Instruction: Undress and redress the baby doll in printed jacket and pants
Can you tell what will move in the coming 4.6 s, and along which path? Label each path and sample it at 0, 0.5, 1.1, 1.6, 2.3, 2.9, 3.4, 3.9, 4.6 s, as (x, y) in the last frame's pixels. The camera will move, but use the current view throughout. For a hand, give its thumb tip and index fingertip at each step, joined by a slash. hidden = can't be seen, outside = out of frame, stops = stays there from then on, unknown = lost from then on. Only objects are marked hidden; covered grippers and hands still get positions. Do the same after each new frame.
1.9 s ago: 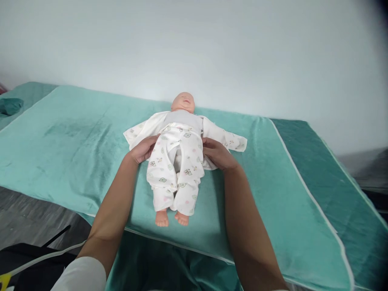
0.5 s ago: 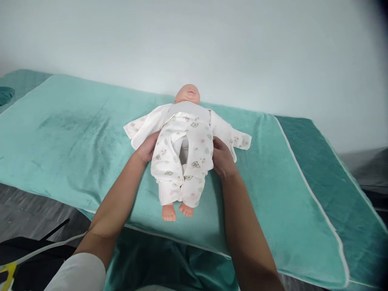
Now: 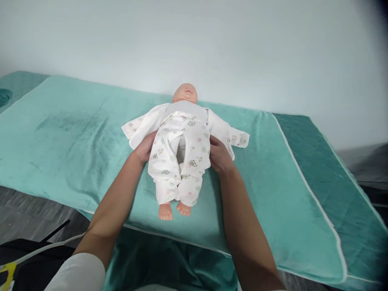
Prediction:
left hand: (167, 130)/(174, 131) (167, 131)/(173, 133) (165, 131)/(172, 130) (164, 123)/(165, 127) (158, 124)/(157, 131) (167, 122)/(166, 119) (167, 114)/(164, 115) (170, 110)/(169, 114) (163, 115)/(172, 111)
right hand: (197, 143)/(198, 139) (198, 144)/(202, 140) (197, 134)/(208, 139) (196, 132)/(201, 134) (195, 136)/(199, 136) (198, 128)/(200, 128) (191, 121)/(196, 124) (191, 113)/(195, 120) (193, 117)/(188, 113)

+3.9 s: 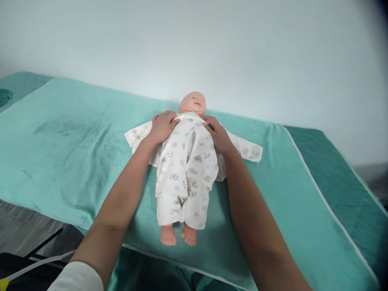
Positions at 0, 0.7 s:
left hand: (178, 119)/(177, 122) (171, 124)/(180, 119)
right hand: (202, 123)/(205, 131) (204, 128)/(198, 123)

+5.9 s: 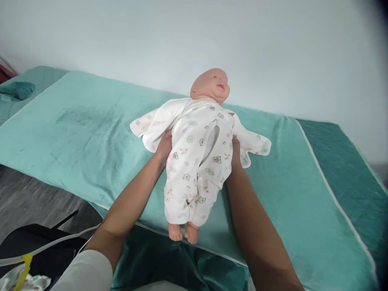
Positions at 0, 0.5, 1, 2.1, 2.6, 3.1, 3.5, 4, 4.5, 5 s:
baby doll: (203, 123) (201, 127) (200, 129) (197, 129) stops
left hand: (185, 134)/(185, 130) (185, 129)/(187, 128) (181, 128)/(184, 124) (180, 122)/(184, 119) (181, 120)/(186, 120) (171, 146)/(172, 138) (164, 209)/(168, 202) (165, 211)/(167, 205) (166, 210)/(169, 206) (154, 213)/(158, 212)

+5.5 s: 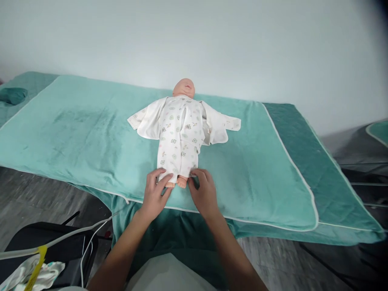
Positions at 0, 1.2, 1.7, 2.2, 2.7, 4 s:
left hand: (170, 185)/(171, 176) (175, 182)/(177, 179) (172, 187)/(173, 184) (168, 184)/(171, 181) (156, 154)/(158, 147) (158, 144)/(161, 149)
right hand: (191, 178)/(189, 174) (193, 187)/(192, 177) (199, 187)/(199, 189) (191, 192)/(186, 194) (197, 149)/(194, 142) (196, 152)/(194, 153)

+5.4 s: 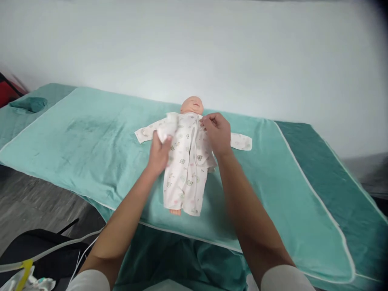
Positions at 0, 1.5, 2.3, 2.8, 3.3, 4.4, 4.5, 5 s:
left hand: (169, 138)/(169, 136) (165, 152)/(167, 155) (146, 137)/(140, 130) (142, 135)/(134, 127) (182, 111)/(186, 106) (191, 113)/(192, 115) (191, 113)/(191, 115) (191, 113)/(191, 111)
right hand: (203, 118)/(202, 122) (214, 166)/(210, 162) (233, 159)/(238, 154) (242, 143)/(247, 139) (217, 121)/(216, 120) (195, 114)/(195, 113) (195, 114)/(194, 114) (189, 121)/(193, 116)

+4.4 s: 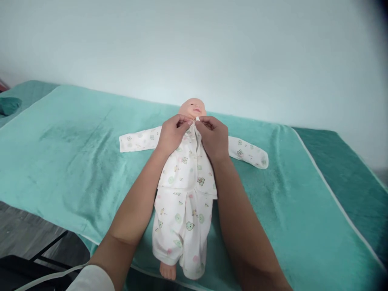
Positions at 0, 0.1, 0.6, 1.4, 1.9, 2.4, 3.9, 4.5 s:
left hand: (191, 122)/(191, 125) (190, 122)/(191, 124) (191, 122)/(190, 120) (185, 130)/(189, 130) (192, 139)/(190, 140) (196, 137)/(194, 138) (189, 138)/(197, 137) (192, 160)/(192, 158)
right hand: (196, 123)/(195, 122) (195, 124)/(195, 123) (188, 132)/(193, 126) (198, 145)/(201, 139) (197, 140)/(199, 143) (197, 141)/(198, 139) (189, 153)/(197, 142) (197, 161)/(198, 165)

